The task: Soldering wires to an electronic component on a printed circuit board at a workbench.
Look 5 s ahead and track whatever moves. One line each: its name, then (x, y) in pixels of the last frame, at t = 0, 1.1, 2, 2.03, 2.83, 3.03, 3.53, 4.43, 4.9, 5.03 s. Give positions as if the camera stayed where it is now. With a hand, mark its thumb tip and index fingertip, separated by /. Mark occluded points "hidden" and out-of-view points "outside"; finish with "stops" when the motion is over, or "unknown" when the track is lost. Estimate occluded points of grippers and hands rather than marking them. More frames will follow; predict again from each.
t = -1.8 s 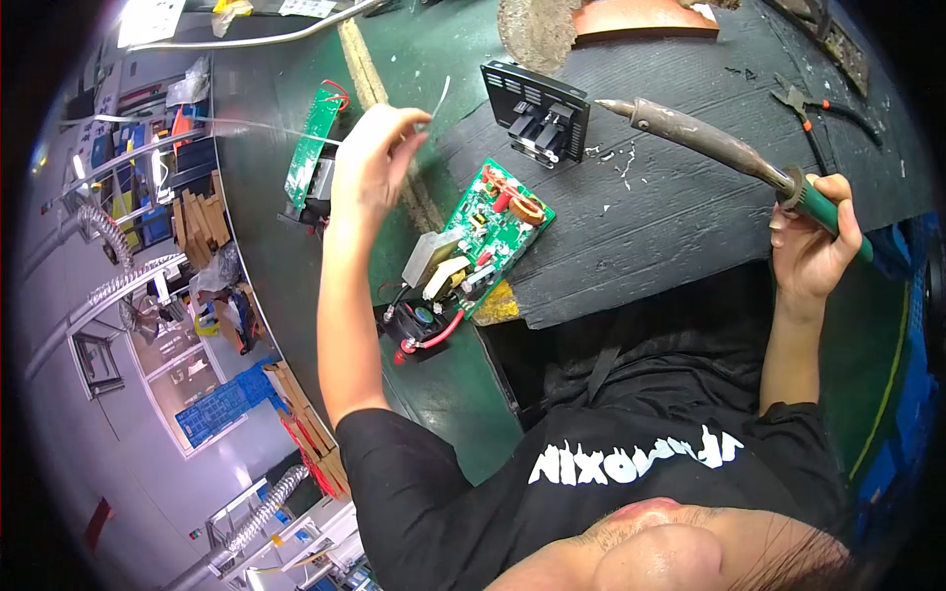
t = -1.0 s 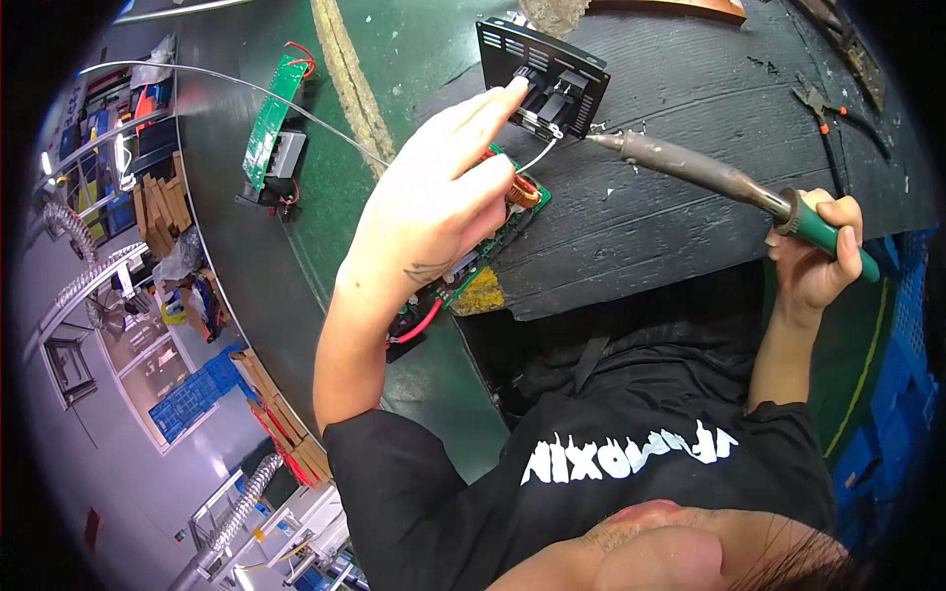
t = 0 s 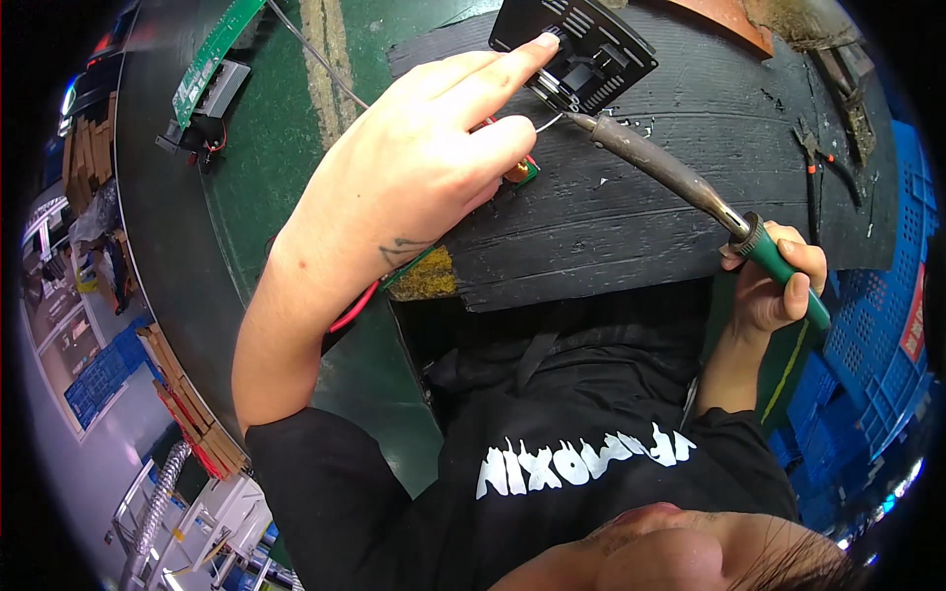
green-handled soldering iron: (715, 207) (719, 206) (735, 193) (734, 193) (732, 189) (735, 188) (747, 186) (747, 178) stops
silver solder wire: (318, 56) (320, 57) (325, 54) (326, 55) (332, 59) (328, 60) (316, 39) (341, 22) stops
left hand: (489, 148)/(486, 136) (494, 149)/(503, 133) (509, 142)/(517, 114) (512, 141)/(519, 110) (515, 123)/(519, 100) (541, 110)/(525, 91) (481, 98)/(478, 76) (451, 111)/(459, 96) (461, 120)/(465, 105) (458, 106)/(456, 99)
right hand: (807, 290)/(786, 238) (809, 290)/(788, 239) (821, 283)/(800, 231) (821, 282)/(800, 231) (817, 279)/(798, 226) (820, 278)/(800, 225) (826, 266)/(802, 220) (829, 251)/(802, 212) stops

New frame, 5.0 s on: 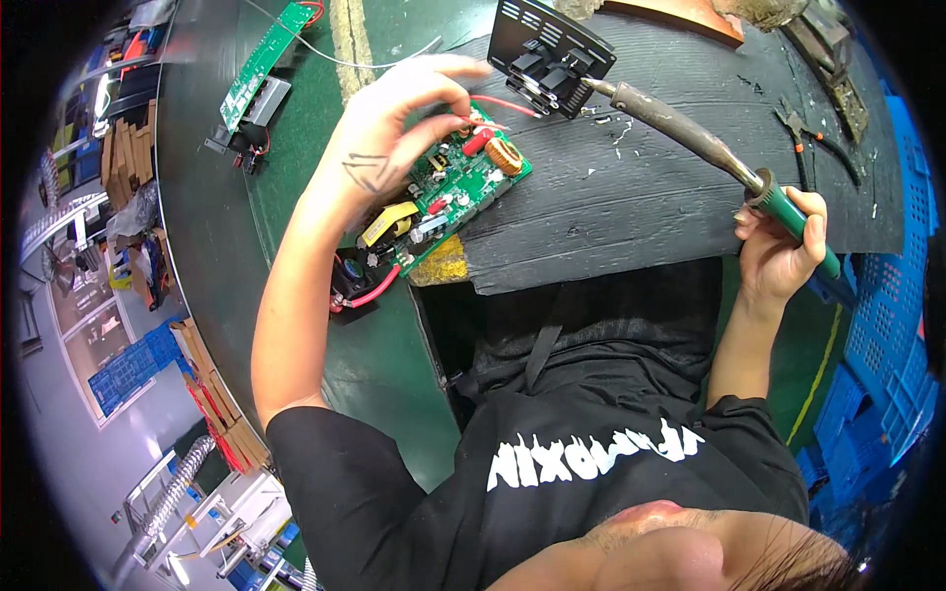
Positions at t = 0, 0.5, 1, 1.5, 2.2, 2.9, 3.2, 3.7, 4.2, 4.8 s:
green-handled soldering iron: (730, 163) (734, 167) (724, 172) (721, 171) (705, 184) (707, 182) (710, 190) (706, 194) (702, 189) (699, 188)
green circuit board with fan and red wires: (446, 192) (455, 198) (476, 195) (443, 188) (428, 181) (402, 186) stops
left hand: (463, 116)/(461, 110) (490, 120)/(485, 111) (512, 132)/(502, 124) (507, 118)/(506, 116) (522, 122)/(515, 127) (524, 126)/(525, 116) (520, 128)/(515, 121) (513, 131)/(510, 126) (527, 126)/(529, 114) (520, 123)/(540, 95)
right hand: (820, 225)/(787, 190) (823, 229)/(790, 191) (820, 230)/(788, 195) (817, 234)/(789, 196) (804, 245)/(774, 202) (803, 245)/(774, 200) (807, 246)/(778, 206) (804, 250)/(776, 212) (799, 252)/(772, 209) (795, 257)/(771, 209)

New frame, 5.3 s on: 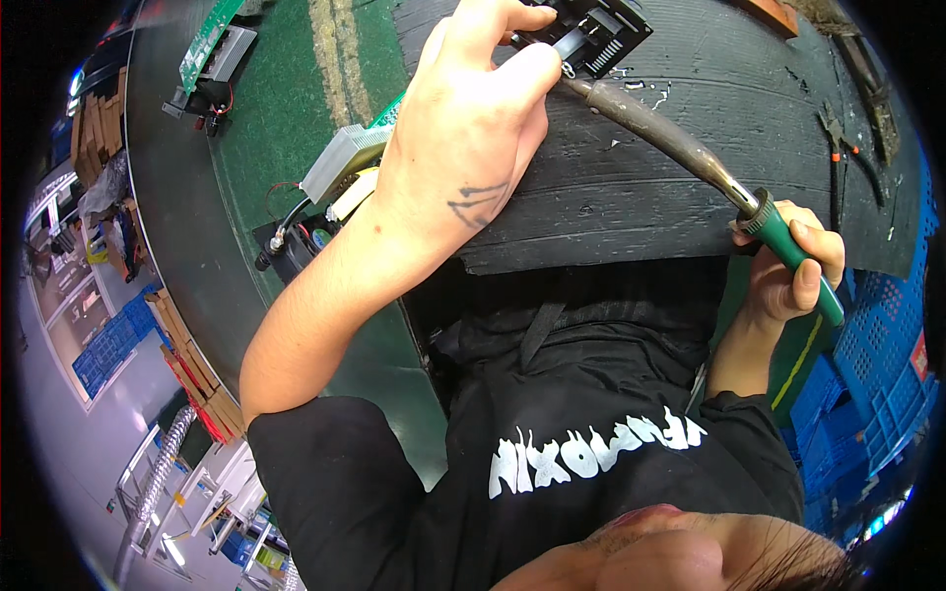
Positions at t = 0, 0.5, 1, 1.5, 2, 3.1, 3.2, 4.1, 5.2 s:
green-handled soldering iron: (724, 180) (726, 181) (724, 182) (725, 186) (735, 184) (739, 185) (739, 187) (735, 184) (755, 172)
black vented socket panel: (585, 24) (590, 23) (580, 23) (583, 25) (570, 23) (571, 11) stops
left hand: (529, 80)/(564, 40) (530, 85)/(568, 41) (538, 73)/(570, 38) (565, 58)/(589, 44) (528, 71)/(549, 43) (457, 89)/(486, 68) (452, 74)/(477, 55) (458, 62)/(454, 49) outside/(514, 16)
right hand: (813, 274)/(797, 220) (814, 271)/(798, 222) (815, 272)/(799, 222) (813, 275)/(800, 224) (829, 281)/(812, 227) (830, 279)/(812, 229) (829, 278)/(811, 228) (828, 276)/(810, 228) (837, 276)/(823, 224)

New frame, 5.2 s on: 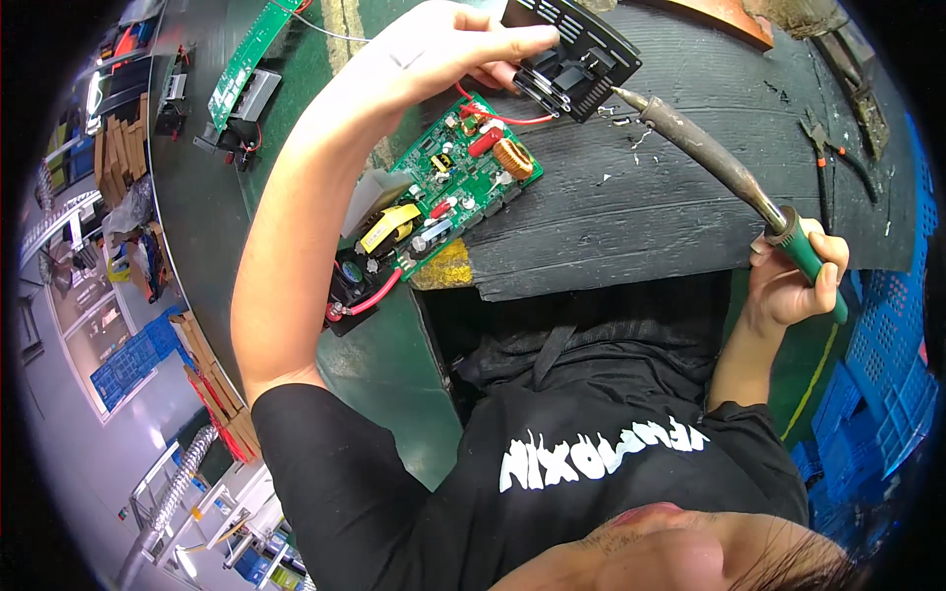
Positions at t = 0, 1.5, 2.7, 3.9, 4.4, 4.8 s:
green-handled soldering iron: (749, 189) (744, 191) (711, 174) (700, 168) stops
black vented socket panel: (572, 58) (534, 30) (528, 41) (522, 44) (515, 46) (524, 43)
left hand: (550, 26)/(518, 61) (471, 84)/(482, 67) (508, 112)/(497, 106) (508, 111)/(506, 93) (519, 91)/(518, 78) (519, 114)/(511, 109)
right hand: (835, 281)/(817, 232) (834, 280)/(815, 231) (818, 269)/(792, 210) (805, 245)/(776, 197) stops

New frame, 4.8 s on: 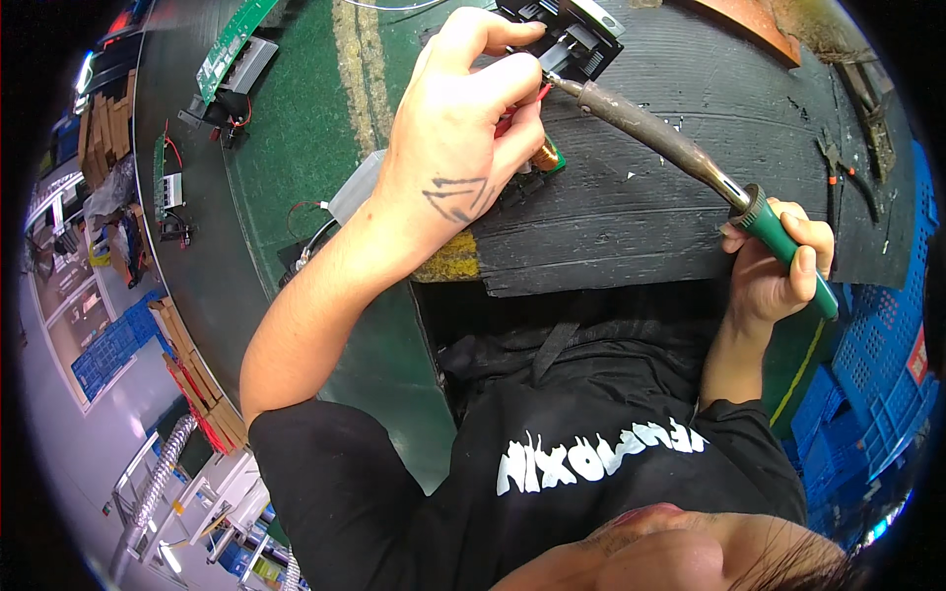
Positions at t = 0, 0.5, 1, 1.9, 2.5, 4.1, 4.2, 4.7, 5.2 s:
right hand: (810, 259)/(787, 212) (818, 260)/(795, 214) (815, 257)/(791, 210) (812, 238)/(785, 204) (820, 244)/(792, 207) (810, 238)/(786, 207) stops

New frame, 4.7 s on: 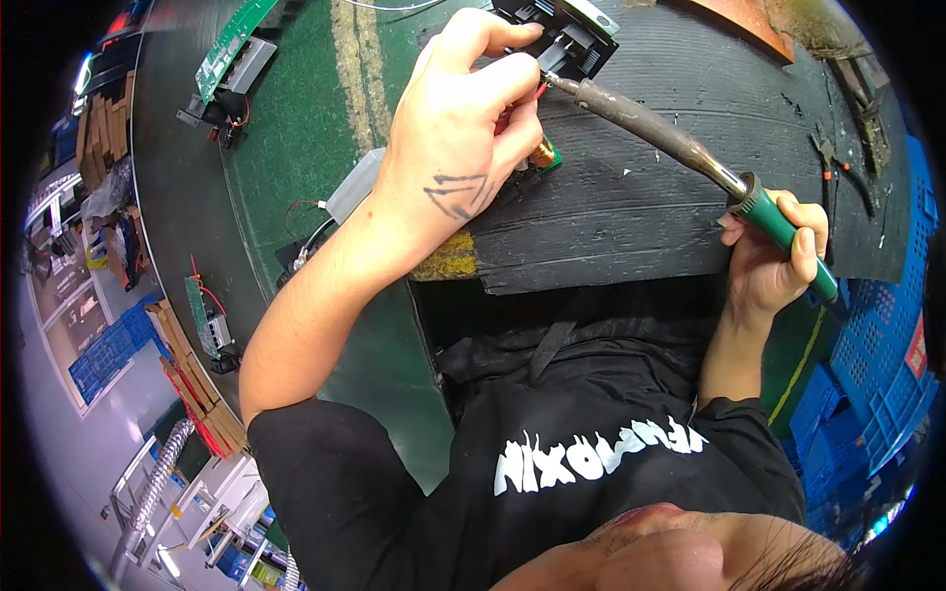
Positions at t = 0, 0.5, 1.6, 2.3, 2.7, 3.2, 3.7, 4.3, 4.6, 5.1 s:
green-handled soldering iron: (711, 167) (709, 167) (719, 166) (722, 167) (757, 178) (767, 171) (773, 151) (803, 124) (812, 129) (803, 120)
black vented socket panel: (560, 31) (558, 30) (555, 28) (553, 29) (559, 31) (267, 198) (167, 322) (211, 461) stops
green circuit board with fan and red wires: (500, 182) (500, 182) (500, 182) (500, 182) (458, 198) (383, 237) (254, 295) (205, 430) stops
green circuit board with fan and red wires: (205, 316) (205, 316) (205, 316) (205, 316) (205, 316) (205, 316) (205, 316) (205, 316) (238, 462) (246, 525)
left hand: (542, 101)/(536, 92) (538, 103)/(533, 94) (538, 100)/(530, 94) (538, 101)/(533, 93) (517, 97)/(508, 86) (387, 82)/(379, 60) (173, 282)/(169, 275) (209, 348)/(213, 351) (282, 391)/(245, 376) (266, 450)/(240, 432)
right hand: (808, 236)/(783, 205) (804, 234)/(781, 200) (815, 238)/(787, 205) (815, 237)/(786, 208) (836, 262)/(813, 229) (836, 250)/(812, 212) (837, 218)/(813, 192) (849, 198)/(833, 167) (855, 194)/(839, 168) (846, 181)/(829, 159)

